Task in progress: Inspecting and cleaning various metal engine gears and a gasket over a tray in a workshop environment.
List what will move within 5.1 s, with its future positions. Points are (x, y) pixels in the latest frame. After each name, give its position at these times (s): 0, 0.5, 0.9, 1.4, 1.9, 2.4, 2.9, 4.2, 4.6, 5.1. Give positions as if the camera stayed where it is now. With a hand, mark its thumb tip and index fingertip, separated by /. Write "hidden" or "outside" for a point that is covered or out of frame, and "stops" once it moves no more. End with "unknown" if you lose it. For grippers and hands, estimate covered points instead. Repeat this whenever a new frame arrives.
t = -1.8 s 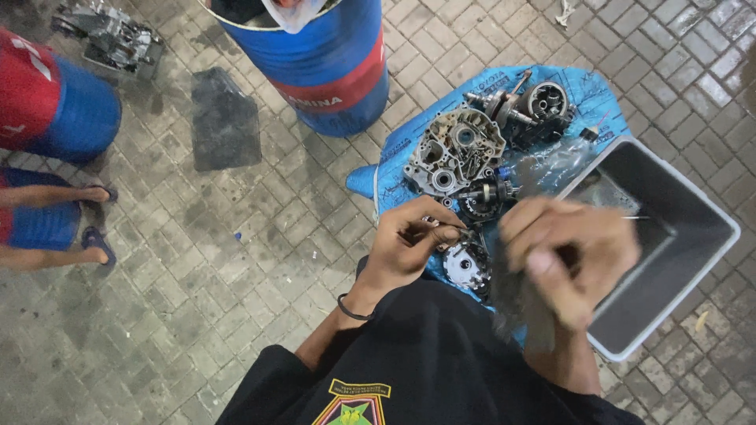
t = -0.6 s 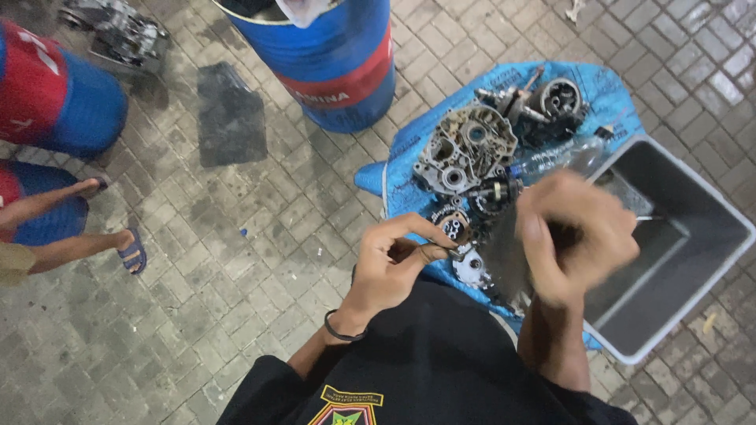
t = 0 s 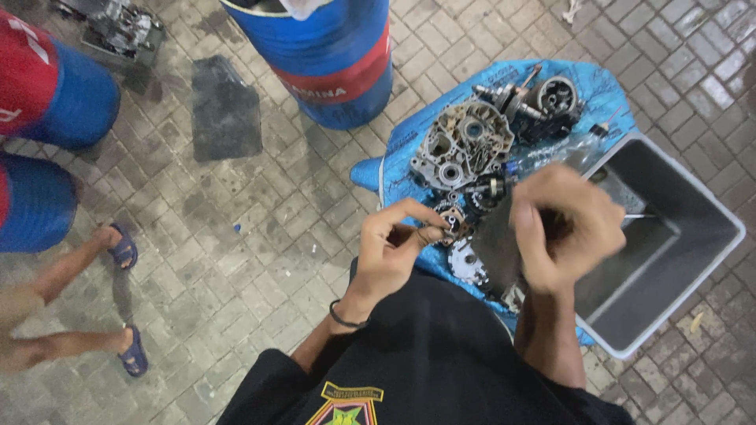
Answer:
dark wire brush: (508, 234) (535, 248) (561, 233) (539, 271) (561, 311) (547, 280) (504, 283) (507, 256) (531, 264) (538, 216)
small metal bolt: (446, 231) (483, 236) (480, 232) (488, 250) (490, 252) (492, 260) (469, 266) (450, 229) (464, 230) (480, 231)
left hand: (444, 224)/(446, 222) (481, 232)/(485, 232) (480, 221)/(483, 228) (486, 236)/(489, 245) (486, 240)/(489, 247) (493, 250)/(490, 254) (471, 260)/(470, 262) (448, 219)/(451, 222) (459, 219)/(466, 223) (478, 221)/(482, 224)
right hand: (515, 198)/(512, 191) (525, 219)/(510, 217) (569, 209)/(556, 198) (537, 250)/(521, 251) (567, 290)/(551, 282) (557, 259)/(542, 241) (514, 267)/(488, 260) (514, 244)/(496, 245) (536, 261)/(520, 257) (551, 228)/(527, 229)

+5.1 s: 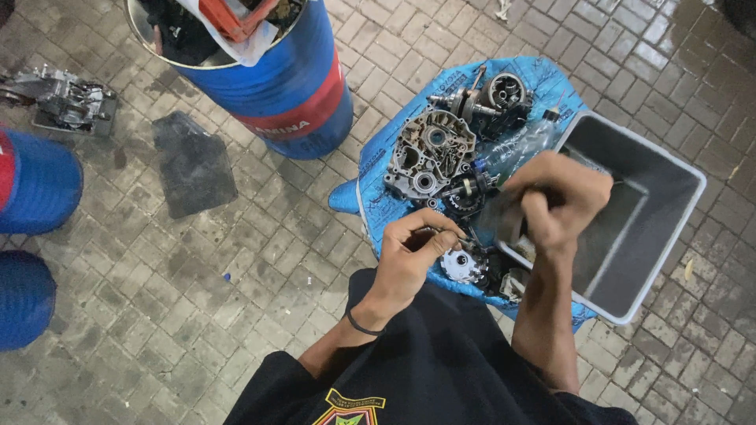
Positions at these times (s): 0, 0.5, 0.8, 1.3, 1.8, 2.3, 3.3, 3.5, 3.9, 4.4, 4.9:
dark wire brush: (514, 213) (498, 225) (517, 216) (496, 245) (506, 248) (497, 244) (538, 238) (544, 235) (521, 270) (561, 242) (549, 238)
small metal bolt: (463, 237) (441, 212) (459, 218) (466, 246) (464, 255) (463, 258) (467, 267) (469, 266) (477, 266) (473, 272) (478, 262)
left hand: (459, 228)/(464, 229) (437, 208)/(443, 209) (451, 220)/(453, 216) (463, 246)/(464, 240) (458, 247)/(460, 244) (461, 252)/(461, 248) (467, 264)/(466, 263) (465, 260)/(463, 260) (473, 267)/(472, 260) (466, 270)/(468, 275) (468, 266)/(482, 258)
right hand: (528, 222)/(506, 227) (534, 198)/(508, 203) (554, 182)/(521, 202) (492, 247)/(483, 247) (513, 256)/(501, 253) (498, 244)/(495, 241) (509, 264)/(506, 267) (509, 243)/(509, 239) (499, 283)/(497, 280) (521, 254)/(523, 252) (506, 257)/(515, 263)

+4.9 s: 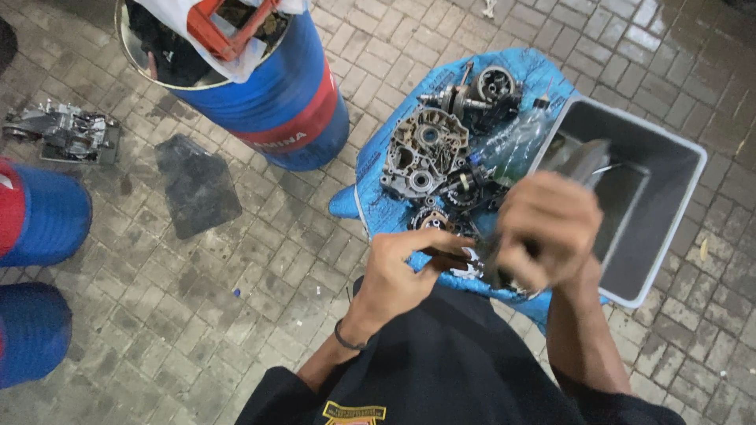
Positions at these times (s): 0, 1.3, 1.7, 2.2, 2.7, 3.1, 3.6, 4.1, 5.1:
dark wire brush: (541, 218) (502, 240) (502, 248) (499, 249) (499, 269) (498, 260) (513, 260) (522, 257) (590, 267)
small metal bolt: (472, 249) (467, 236) (471, 239) (471, 235) (454, 252) (452, 253) (472, 263) (471, 262) (545, 285)
left hand: (464, 255)/(476, 245) (460, 236)/(462, 225) (462, 238)/(463, 224) (464, 233)/(465, 224) (457, 258)/(457, 258) (463, 265)/(462, 271) (468, 262)/(469, 261) (467, 261)/(466, 259) (537, 277)/(541, 275)
right hand: (498, 241)/(509, 246) (470, 239)/(466, 235) (471, 243)/(458, 241) (473, 238)/(463, 235) (470, 276)/(452, 271) (462, 284)/(450, 278) (495, 269)/(487, 254) (512, 249)/(498, 245) (596, 255)/(575, 254)

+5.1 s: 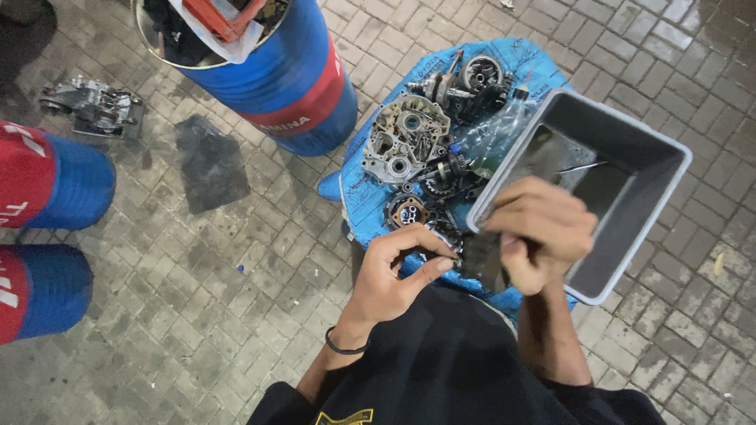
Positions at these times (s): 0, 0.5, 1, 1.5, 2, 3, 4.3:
dark wire brush: (496, 246) (509, 245) (529, 200) (530, 229) (555, 204) (556, 208) (560, 199)
small metal bolt: (457, 261) (467, 229) (476, 225) (492, 226) (490, 216) (496, 211) (506, 209)
left hand: (450, 253)/(455, 252) (462, 229)/(462, 228) (471, 221)/(473, 216) (490, 221)/(491, 217) (486, 218)/(489, 214) (491, 212)/(490, 212) (502, 212)/(500, 208)
right hand: (501, 234)/(484, 233) (532, 273)/(500, 266) (521, 204)/(509, 200) (526, 228)/(509, 236) (562, 188)/(530, 200) (561, 193)/(532, 201) (563, 187)/(543, 182)

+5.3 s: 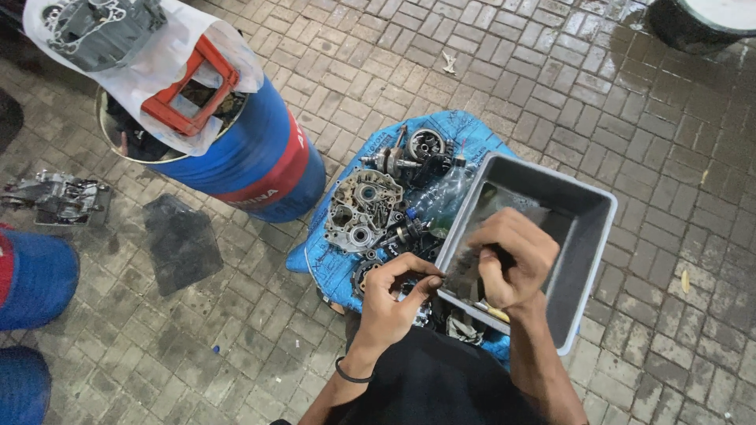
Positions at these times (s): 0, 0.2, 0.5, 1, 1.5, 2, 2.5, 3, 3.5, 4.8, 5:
dark wire brush: (482, 260) (470, 291) (467, 295) (479, 269) (472, 271) (471, 298) (475, 264) (446, 268) (459, 286) (473, 318) (466, 315)
small metal bolt: (444, 277) (446, 280) (443, 280) (440, 282) (447, 294) (445, 289) (428, 279) (416, 280) (371, 218) hidden hidden
left hand: (441, 276)/(442, 276) (443, 279)/(444, 278) (440, 278)/(440, 278) (437, 282)/(435, 280) (443, 293)/(441, 289) (442, 285)/(445, 281) (421, 273)/(426, 272) (414, 280)/(413, 277) (371, 219)/(371, 214) (369, 277)/(362, 275) (372, 278)/(364, 274)
right hand: (487, 253)/(471, 249) (470, 276)/(451, 282) (468, 273)/(449, 282) (481, 257)/(466, 269) (476, 263)/(460, 263) (475, 322)/(456, 313) (467, 263)/(456, 266) (439, 249)/(424, 256) (456, 268)/(447, 273) (474, 303)/(464, 307) (467, 300)/(459, 304)

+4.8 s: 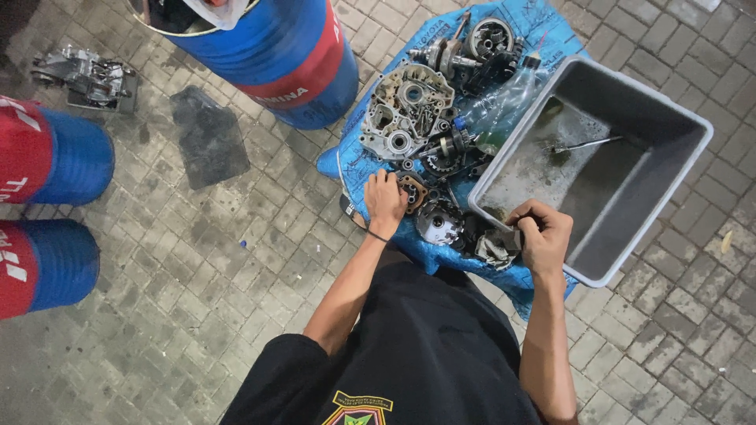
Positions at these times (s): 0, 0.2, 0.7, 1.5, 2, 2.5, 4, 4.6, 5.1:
dark wire brush: (515, 236) (509, 233) (503, 232) (538, 255) (529, 232) (561, 227) (540, 252) (554, 219) (640, 201)
brown four-hole ring gasket: (410, 192) (409, 188) (448, 174) (518, 185) (521, 168) (508, 199) (495, 205) (478, 199) (475, 230)
left hand: (401, 189)/(394, 186) (404, 190)/(396, 185) (434, 184)/(425, 182) (472, 211)/(472, 191) (478, 190)/(468, 165) (462, 201)/(466, 170) (468, 170)/(474, 185) (408, 181)/(476, 126) (414, 205)/(476, 186)
right hand: (519, 222)/(508, 224) (513, 218)/(503, 221) (499, 206)/(489, 205) (536, 206)/(537, 233) (537, 183)/(528, 201) (534, 231)/(561, 180) (512, 203)/(513, 216) (586, 170)/(561, 181) (637, 142)/(608, 159)

